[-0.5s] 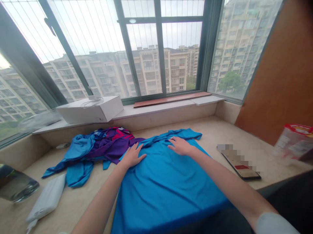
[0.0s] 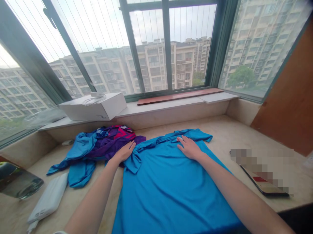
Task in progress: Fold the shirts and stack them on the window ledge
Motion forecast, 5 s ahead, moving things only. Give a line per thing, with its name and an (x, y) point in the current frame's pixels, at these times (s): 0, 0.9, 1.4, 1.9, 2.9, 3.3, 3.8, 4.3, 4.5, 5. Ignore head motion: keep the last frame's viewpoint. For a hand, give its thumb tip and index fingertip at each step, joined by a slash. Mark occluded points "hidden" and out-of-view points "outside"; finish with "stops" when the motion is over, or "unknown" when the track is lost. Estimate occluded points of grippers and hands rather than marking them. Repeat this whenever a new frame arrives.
blue T-shirt with white print: (169, 183) (170, 186) (175, 188) (177, 188) (173, 169) (172, 171) (171, 170) (171, 170) (172, 171) (169, 174)
purple shirt with pink pattern: (112, 143) (96, 157) (99, 158) stops
left hand: (136, 143)/(135, 141) (131, 149)/(129, 149) (157, 155)/(160, 148) (155, 154)/(157, 147) (163, 144)/(158, 137) (156, 144)/(156, 138) (149, 154)/(149, 149) (151, 158)/(150, 149) (150, 158)/(150, 149) unknown
right hand: (177, 145)/(178, 138) (181, 149)/(180, 143) (181, 149)/(180, 143) (180, 134)/(180, 131) (172, 137)/(173, 131) (188, 131)/(187, 130) (204, 134)/(206, 135) (203, 122)/(203, 121) (203, 121)/(204, 119) (183, 130)/(183, 127)

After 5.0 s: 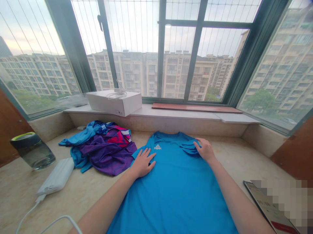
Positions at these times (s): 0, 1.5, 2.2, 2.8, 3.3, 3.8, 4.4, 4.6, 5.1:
blue T-shirt with white print: (170, 186) (173, 187) (175, 179) (175, 186) (173, 188) (173, 185) (173, 181) (173, 178) (173, 177)
right hand: (194, 143)/(194, 140) (179, 162)/(176, 154) (203, 143)/(205, 138) (191, 148)/(194, 144) stops

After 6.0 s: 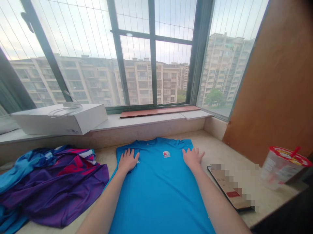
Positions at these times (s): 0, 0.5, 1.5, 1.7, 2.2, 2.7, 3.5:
blue T-shirt with white print: (156, 189) (150, 196) (158, 201) (160, 202) (160, 198) (158, 193) (157, 193)
left hand: (138, 154)/(132, 150) (139, 155)/(134, 150) (169, 154)/(167, 153) (170, 155)/(170, 153) (165, 145)/(164, 144) (159, 144)/(162, 144) (165, 147)/(171, 145)
right hand: (184, 150)/(189, 149) (165, 159)/(162, 158) (170, 156)/(170, 156) (170, 155)/(173, 155) (173, 155)/(173, 158) (166, 157)/(165, 156) (168, 161)/(166, 155)

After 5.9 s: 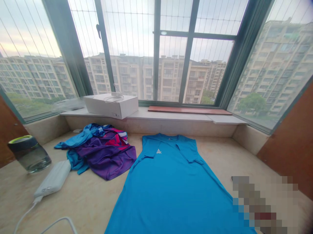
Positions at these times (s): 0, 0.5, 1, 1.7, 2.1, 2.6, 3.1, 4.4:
blue T-shirt with white print: (171, 189) (171, 189) (174, 209) (173, 205) (172, 192) (169, 178) (166, 171) (173, 189)

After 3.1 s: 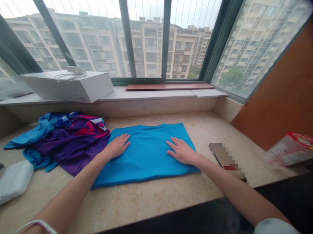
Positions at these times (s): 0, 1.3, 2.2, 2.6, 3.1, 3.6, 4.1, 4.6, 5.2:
blue T-shirt with white print: (148, 153) (152, 171) (140, 191) (140, 193) (149, 188) (146, 162) (159, 165) (156, 163) (151, 167)
left hand: (130, 143)/(130, 135) (154, 230)/(162, 197) (109, 223)/(121, 208) unknown
right hand: (167, 151)/(166, 141) (170, 218)/(161, 211) (191, 173)/(176, 160) (193, 173)/(184, 165) (180, 133)/(179, 123) (164, 163)/(163, 151) (170, 149)/(168, 141) (172, 189)/(167, 185) (178, 228)/(162, 200)

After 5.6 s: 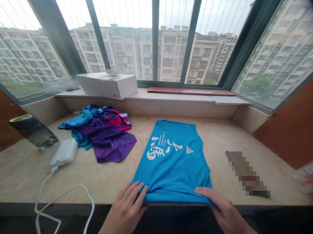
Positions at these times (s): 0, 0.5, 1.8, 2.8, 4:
blue T-shirt with white print: (174, 162) (172, 171) (176, 155) (169, 140) (174, 156)
right hand: (209, 203)/(195, 194) (224, 199)/(217, 192) (172, 148)/(172, 140) (178, 158)/(172, 153) (185, 143)/(183, 143)

